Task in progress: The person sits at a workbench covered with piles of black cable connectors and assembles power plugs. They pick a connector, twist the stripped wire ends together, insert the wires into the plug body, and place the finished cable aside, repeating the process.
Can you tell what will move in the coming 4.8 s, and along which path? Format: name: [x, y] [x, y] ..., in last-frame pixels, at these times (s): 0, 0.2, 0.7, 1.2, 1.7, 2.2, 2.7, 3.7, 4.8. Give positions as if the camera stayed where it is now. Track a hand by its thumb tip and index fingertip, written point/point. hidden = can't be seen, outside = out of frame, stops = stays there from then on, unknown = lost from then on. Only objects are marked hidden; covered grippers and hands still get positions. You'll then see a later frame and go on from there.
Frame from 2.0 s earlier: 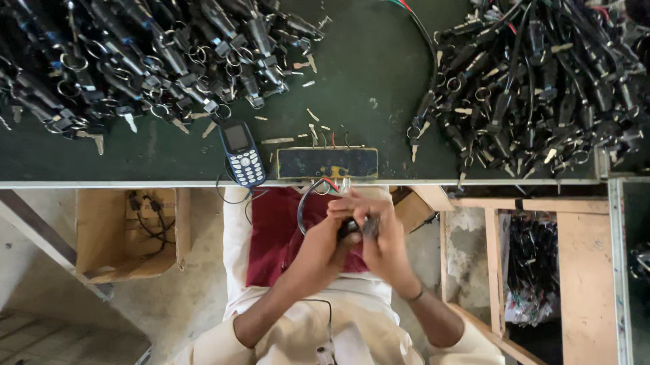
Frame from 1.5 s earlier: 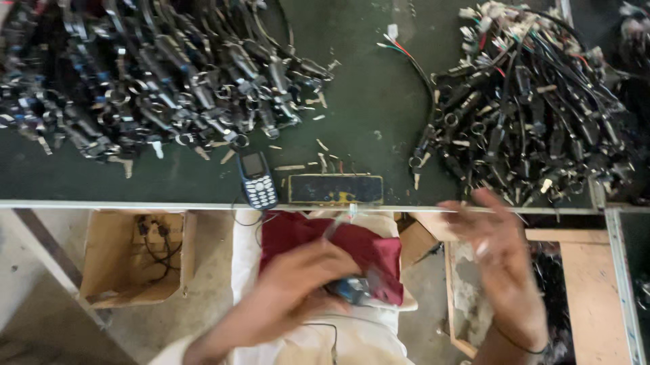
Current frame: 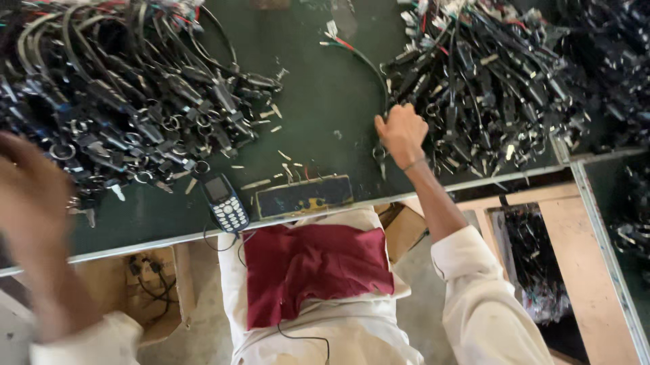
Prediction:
black ignition switch with cable and keys: [387, 112] [397, 108] [322, 209] [312, 238] [323, 249] [319, 252] [320, 249] [313, 250] [316, 243]
left hand: [75, 162]/[46, 126] [241, 214]/[235, 183] [318, 213]/[337, 219] [313, 236]/[326, 246] [330, 257]/[338, 267] [328, 252]/[337, 259] [323, 251]/[330, 264] [316, 249]/[323, 261] [318, 242]/[317, 240]
right hand: [377, 114]/[395, 116] [387, 124]/[397, 119] [346, 227]/[337, 217] [338, 239]/[331, 240] [326, 243]/[314, 237] [328, 239]/[329, 245] [332, 242]/[329, 244] [325, 241]/[321, 244] [335, 234]/[326, 223]

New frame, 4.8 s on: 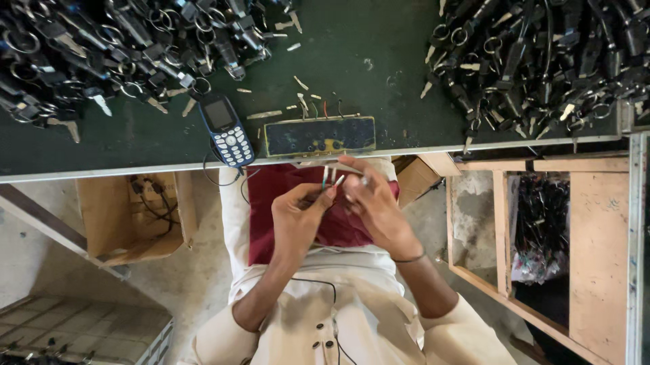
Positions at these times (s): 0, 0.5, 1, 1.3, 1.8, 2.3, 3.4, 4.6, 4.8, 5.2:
black ignition switch with cable and keys: [327, 191] [321, 179] [324, 175] [321, 175] [324, 181] [321, 205] [315, 203] stops
left hand: [330, 191]/[329, 188] [328, 171]/[323, 182] [333, 164]/[328, 175] [328, 165]/[325, 166] [324, 163]/[324, 163] [327, 173]/[321, 180] [313, 169]/[307, 176] [311, 163]/[311, 175] [311, 160]/[311, 172] [311, 158]/[307, 166]
right hand: [350, 185]/[342, 171] [363, 176]/[352, 185] [365, 176]/[354, 184] [346, 171]/[346, 189] [333, 166]/[333, 169] [333, 164]/[330, 168] [333, 162]/[331, 167] [336, 164]/[331, 170] [353, 195]/[332, 186] [302, 201]/[296, 190]

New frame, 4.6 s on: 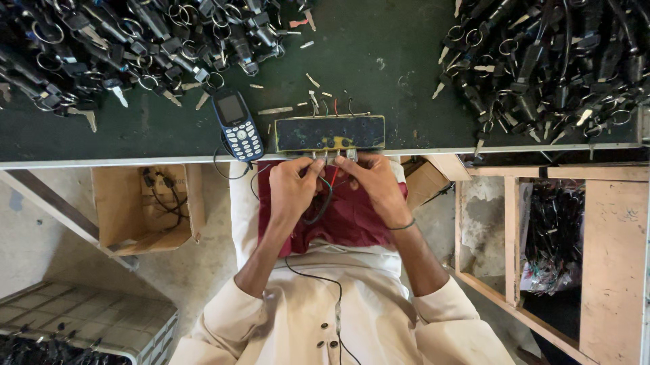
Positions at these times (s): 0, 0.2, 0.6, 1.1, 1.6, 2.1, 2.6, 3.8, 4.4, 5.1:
black ignition switch with cable and keys: [323, 203] [320, 200] [323, 198] [319, 201] [368, 205] [376, 208] [373, 199] [370, 216] [375, 268] outside
left hand: [320, 161]/[319, 172] [320, 158]/[319, 170] [320, 155]/[316, 163] [317, 152]/[322, 159] [355, 221]/[361, 191] [372, 218]/[368, 204] [377, 213]/[375, 191] [358, 229]/[370, 205] [354, 291]/[368, 271] outside
right hand: [345, 163]/[340, 168] [361, 194]/[340, 184] [309, 199]/[304, 187] [325, 208]/[317, 192] [377, 211]/[367, 197] [423, 207]/[411, 199] [402, 172]/[412, 155] [382, 225]/[381, 184] [488, 162]/[471, 147] [479, 151]/[471, 132]

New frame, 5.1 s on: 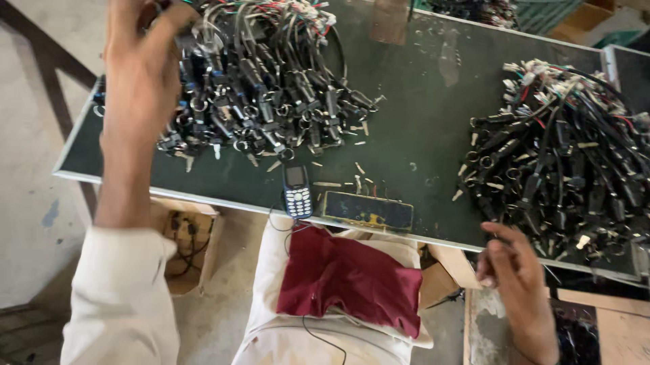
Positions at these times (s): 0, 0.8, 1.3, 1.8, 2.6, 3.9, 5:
black ignition switch with cable and keys: hidden hidden [579, 124] [403, 255] [369, 245] [373, 255] [371, 256]
left hand: [179, 60]/[197, 33] [325, 294]/[338, 287] [330, 306]/[340, 294] [370, 193]/[378, 167] [372, 231]/[378, 225] [377, 255]/[382, 249] [377, 256]/[378, 252]
right hand: [491, 246]/[485, 230] [536, 128]/[555, 128] [569, 124]/[603, 125] [401, 252]/[401, 249] [397, 236]/[387, 224] [383, 246]/[380, 244] [387, 245]/[385, 248]

